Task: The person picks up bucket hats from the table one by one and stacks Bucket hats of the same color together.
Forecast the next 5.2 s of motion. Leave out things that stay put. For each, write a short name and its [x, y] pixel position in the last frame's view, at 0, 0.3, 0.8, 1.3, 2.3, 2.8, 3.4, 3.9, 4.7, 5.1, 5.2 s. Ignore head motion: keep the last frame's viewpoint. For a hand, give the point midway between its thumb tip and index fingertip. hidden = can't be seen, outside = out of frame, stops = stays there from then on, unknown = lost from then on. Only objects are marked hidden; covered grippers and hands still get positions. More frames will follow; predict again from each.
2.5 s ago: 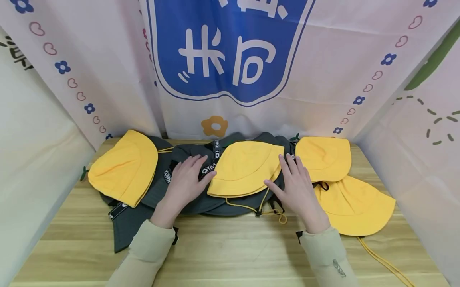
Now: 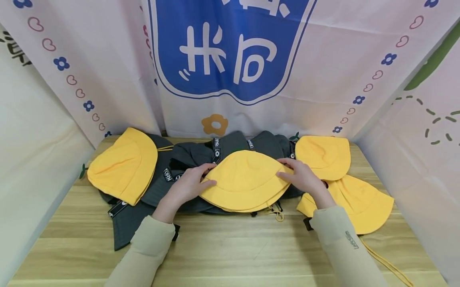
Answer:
yellow bucket hat: [246, 181] [246, 189] [245, 204] [241, 214] [246, 222] stops
yellow bucket hat: [126, 167] [126, 167] [126, 167] [126, 167] [126, 167] [126, 167] [130, 165] [128, 165] [128, 147] [138, 141] [147, 139]
left hand: [210, 173] [211, 180] [211, 192] [206, 202] [133, 162] [104, 157] [95, 163] [89, 158] [88, 128] [98, 122] [106, 122]
right hand: [270, 166] [271, 176] [270, 193] [264, 201] [262, 205] [262, 205] [262, 206] [262, 205] [267, 203] stops

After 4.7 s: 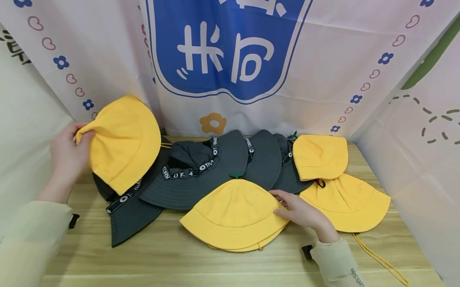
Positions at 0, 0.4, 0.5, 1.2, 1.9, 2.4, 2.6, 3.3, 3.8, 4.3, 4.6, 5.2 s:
yellow bucket hat: [124, 143] [134, 137] [141, 135] [179, 151] [210, 179] [219, 193] [222, 196] [231, 215] [231, 214] [235, 214] stops
left hand: [87, 126] [97, 119] [104, 119] [143, 128] [182, 153] [197, 161] [203, 162] [222, 177] [227, 178] [233, 179] [238, 182] [230, 179]
right hand: [264, 201] [265, 202] [265, 202] [265, 202] [266, 201] [269, 201] [270, 201] [270, 200] [272, 197] [274, 199] [270, 201] [270, 203]

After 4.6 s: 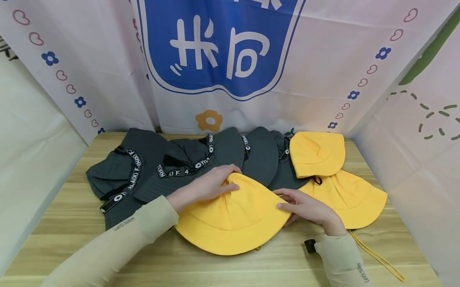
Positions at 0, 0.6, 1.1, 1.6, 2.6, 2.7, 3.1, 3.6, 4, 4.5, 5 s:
yellow bucket hat: [232, 215] [229, 215] [227, 212] [224, 209] [217, 214] stops
yellow bucket hat: [317, 154] [317, 154] [317, 154] [317, 154] [317, 154] [317, 154] [316, 150] [316, 150] [315, 147] [299, 144] [271, 154]
left hand: [234, 180] [226, 177] [203, 194] [199, 199] [197, 200] [197, 200] [197, 200] [197, 200] [196, 199] [200, 197] [201, 196]
right hand: [266, 200] [267, 201] [267, 202] [269, 201] [290, 171] [290, 171] [298, 170] [309, 165] [313, 158] [304, 150] [270, 162]

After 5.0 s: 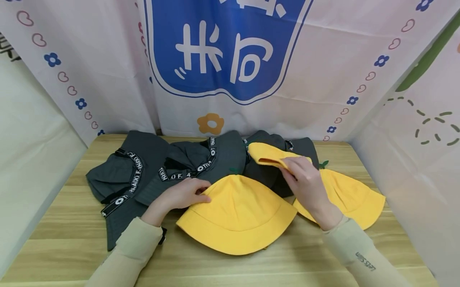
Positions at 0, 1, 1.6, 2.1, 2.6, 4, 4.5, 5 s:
yellow bucket hat: [277, 157] [250, 189] [245, 197] [244, 197] [244, 202] [233, 213] stops
left hand: [204, 198] [205, 194] [207, 184] [208, 192] [211, 189] [199, 194] [202, 198] [205, 199]
right hand: [274, 166] [228, 205] [215, 222] [225, 214] [268, 171] [259, 191] stops

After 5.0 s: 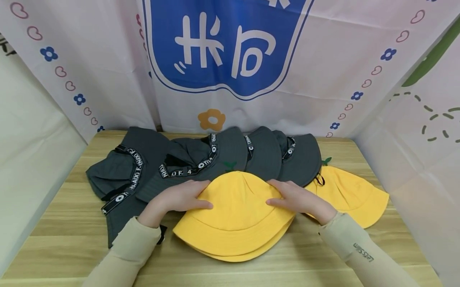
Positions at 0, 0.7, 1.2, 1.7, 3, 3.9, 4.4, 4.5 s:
yellow bucket hat: [349, 196] [349, 196] [349, 196] [349, 196] [347, 202] [328, 217] [285, 218] [273, 213]
left hand: [206, 197] [206, 191] stops
right hand: [260, 191] [273, 182] [307, 166] [328, 165] [340, 173] [332, 164] [300, 162] [291, 164]

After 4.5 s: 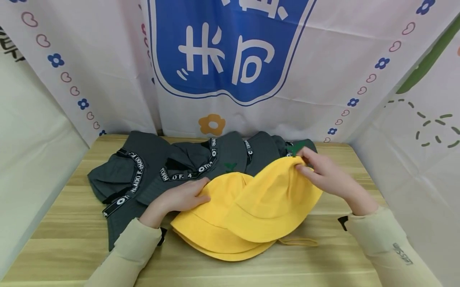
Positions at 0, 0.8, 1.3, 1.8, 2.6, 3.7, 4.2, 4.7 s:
yellow bucket hat: [273, 201] [236, 208] [230, 211] [229, 213] [235, 214] [278, 220] [313, 223] [332, 223]
left hand: [205, 192] [207, 179] [210, 187] [206, 196] [206, 204] [240, 217] [271, 232] [291, 235]
right hand: [289, 167] [241, 172] [234, 172] [233, 175] [258, 195] [295, 203] [319, 205] [327, 197]

